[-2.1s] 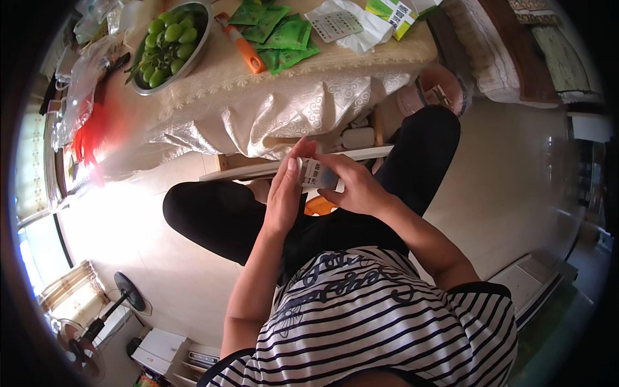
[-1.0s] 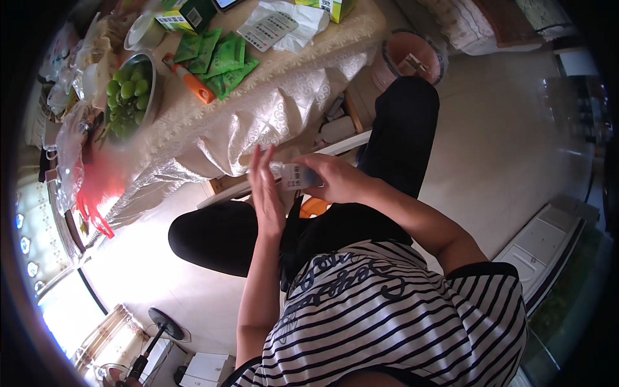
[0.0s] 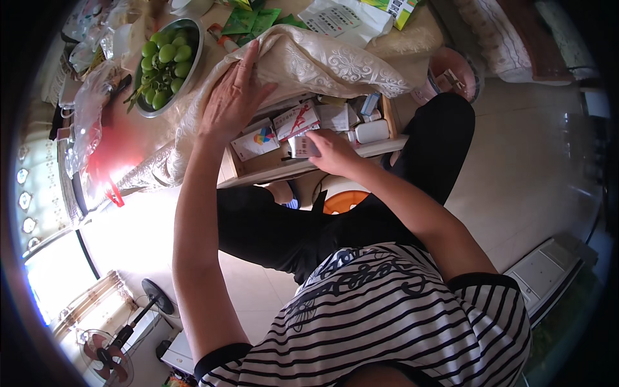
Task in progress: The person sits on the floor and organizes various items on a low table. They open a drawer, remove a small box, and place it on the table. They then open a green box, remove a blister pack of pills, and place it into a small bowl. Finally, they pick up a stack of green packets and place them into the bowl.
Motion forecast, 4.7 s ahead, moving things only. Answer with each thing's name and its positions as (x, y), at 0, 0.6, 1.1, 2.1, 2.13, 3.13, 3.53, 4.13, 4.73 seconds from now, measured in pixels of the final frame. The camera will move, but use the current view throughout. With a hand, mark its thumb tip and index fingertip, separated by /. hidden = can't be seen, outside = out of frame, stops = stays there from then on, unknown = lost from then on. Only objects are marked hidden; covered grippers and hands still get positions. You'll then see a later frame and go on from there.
small white and blue medicine box: (304, 146) (269, 153) stops
right hand: (311, 159)/(308, 133) (366, 108)/(378, 102) (366, 107)/(373, 104) (335, 133)/(334, 130) (331, 133)/(332, 130) (305, 125)/(306, 124) (304, 113)/(305, 112) (310, 120)/(311, 119) (312, 130)/(312, 130)

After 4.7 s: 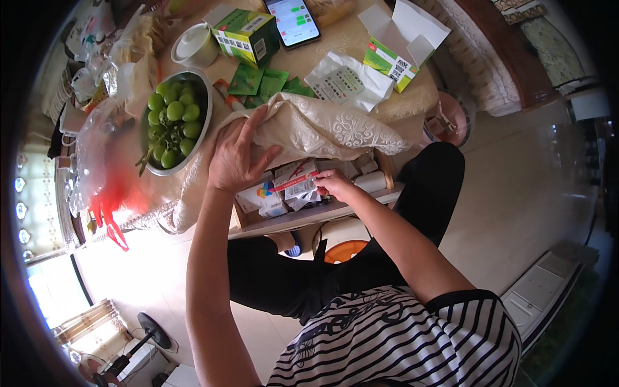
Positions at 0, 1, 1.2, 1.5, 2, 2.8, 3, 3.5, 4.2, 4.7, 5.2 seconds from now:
white pill bottle: (370, 182) (370, 182) (370, 182) (370, 182) (370, 182) (370, 182) (370, 182) (362, 180) (361, 170) (363, 158) (362, 181)
right hand: (312, 182)/(312, 181) (348, 192)/(350, 190) (348, 208)/(347, 206) (350, 231)/(350, 229) (348, 231)/(351, 228) (333, 234)/(341, 231) (341, 214)/(349, 212) (370, 175)/(364, 172) (366, 177)/(361, 164) (365, 166)/(361, 149) (370, 182)/(362, 175)

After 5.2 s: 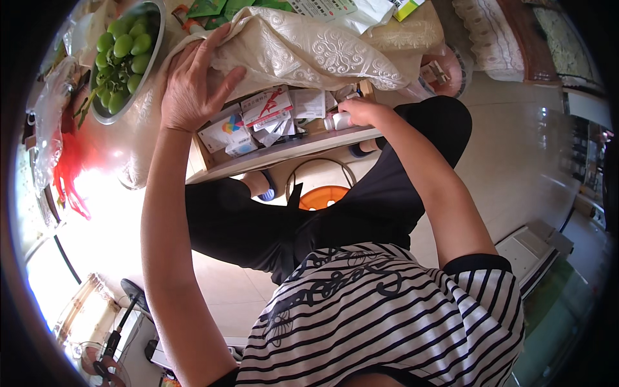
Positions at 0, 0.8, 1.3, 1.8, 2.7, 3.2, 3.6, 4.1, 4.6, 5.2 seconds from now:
white medicine box with rainbow logo: (222, 131) (222, 131) (222, 131) (222, 131) (222, 131) (222, 131) (218, 136) (231, 136) (348, 185) (330, 194)
cream embroidered tablecloth: (290, 50) (287, 50) (288, 50) (287, 48) (286, 52) (286, 55) (284, 52) (286, 52) (264, 89) (278, 104)
left hand: (241, 69)/(227, 26) (242, 70)/(227, 27) (243, 70)/(229, 26) (244, 70)/(228, 26) (245, 72)/(229, 26) (249, 73)/(233, 28) (246, 73)/(229, 28) (246, 72)/(231, 27) (273, 123)/(264, 96) (317, 185)/(296, 135)
right hand: (351, 123)/(342, 114) (328, 120)/(327, 119) (319, 156)/(319, 155) (317, 153)/(316, 155) (248, 118)/(244, 110) (223, 113)/(224, 101) (234, 137)/(234, 131) (253, 127)/(260, 125) (380, 177)/(355, 173) (377, 166)/(321, 188)

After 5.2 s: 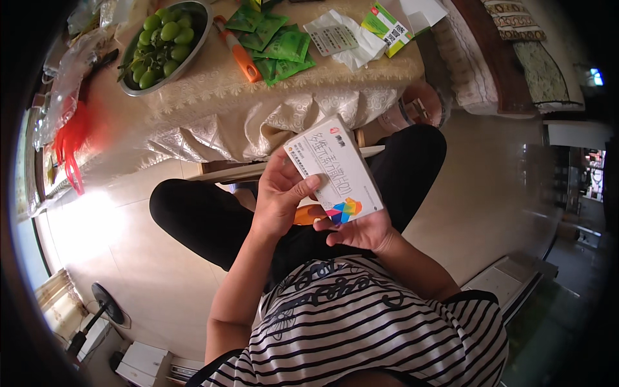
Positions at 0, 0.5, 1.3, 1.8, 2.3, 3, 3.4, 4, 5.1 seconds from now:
white medicine box with rainbow logo: (334, 171) (335, 161) (364, 167) (356, 173) (332, 170) (337, 179) (332, 182) (325, 181) (314, 186)
left hand: (317, 179)/(300, 140) (294, 172)/(281, 137) (290, 186)/(288, 147) (280, 193)/(291, 151) (266, 176)/(287, 154) (279, 172)/(293, 157) (270, 175)/(286, 151) (277, 202)/(276, 151) (277, 196)/(274, 161)
right hand: (366, 174)/(317, 191) (360, 196)/(338, 167) (396, 189)/(362, 153) (397, 196)/(370, 151) (393, 168)/(356, 163) (406, 143)/(353, 172) (375, 199)/(356, 165) (370, 204)/(364, 141) (341, 203)/(348, 152)

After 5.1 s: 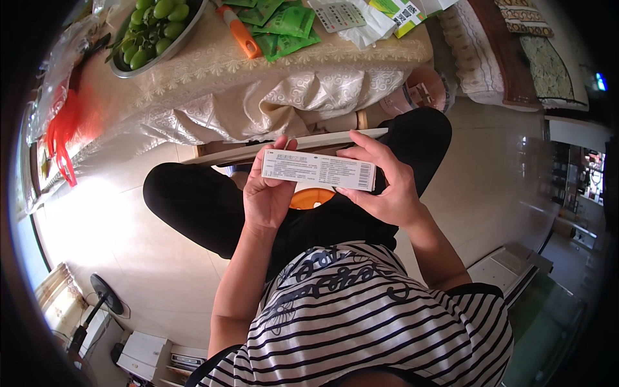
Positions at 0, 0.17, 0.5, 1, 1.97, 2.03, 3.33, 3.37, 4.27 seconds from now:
white medicine box with rainbow logo: (319, 170) (324, 165) (325, 168) (309, 171) (306, 179) (305, 180) (302, 182) (302, 182) (306, 174)
left hand: (276, 180)/(273, 143) (271, 176)/(280, 136) (282, 169)/(284, 139) (273, 157)/(292, 141) (287, 159)/(308, 165) (287, 160)/(308, 165) (284, 161)/(306, 168) (284, 161)/(306, 168) (276, 155)/(294, 152)
right hand: (345, 188)/(354, 133) (351, 175)/(355, 129) (357, 152)/(336, 162) (344, 163)/(330, 174) (335, 164)/(320, 182) (335, 164)/(319, 182) (335, 164)/(318, 184) (336, 164)/(318, 184) (343, 182)/(338, 172)

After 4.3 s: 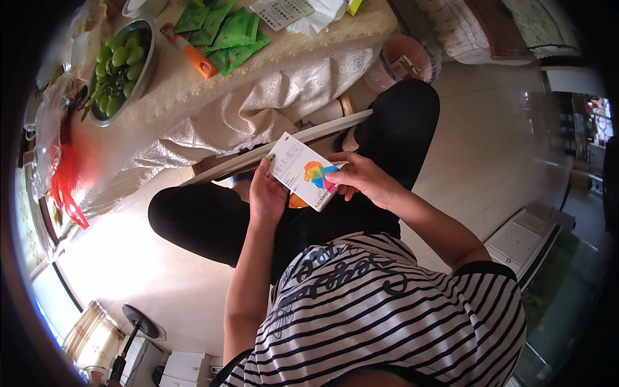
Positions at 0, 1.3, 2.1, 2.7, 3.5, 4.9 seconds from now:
white medicine box with rainbow logo: (304, 171) (405, 68) stops
cream embroidered tablecloth: (251, 113) (251, 113) (252, 112) (246, 56) (244, 55) (243, 69)
wooden drawer: (271, 142) (271, 142) (271, 142) (271, 142) (263, 123) (244, 102)
left hand: (262, 160)/(280, 153) (274, 176)/(271, 170) (229, 132)/(227, 127) (202, 77)/(198, 35) (188, 77)/(195, 39) (190, 88)/(180, 90)
right hand: (330, 175)/(327, 165) (428, 52)/(443, 39) (382, 95)/(385, 93) (340, 129)/(340, 126) (314, 135)/(316, 133) (299, 77)/(291, 83)

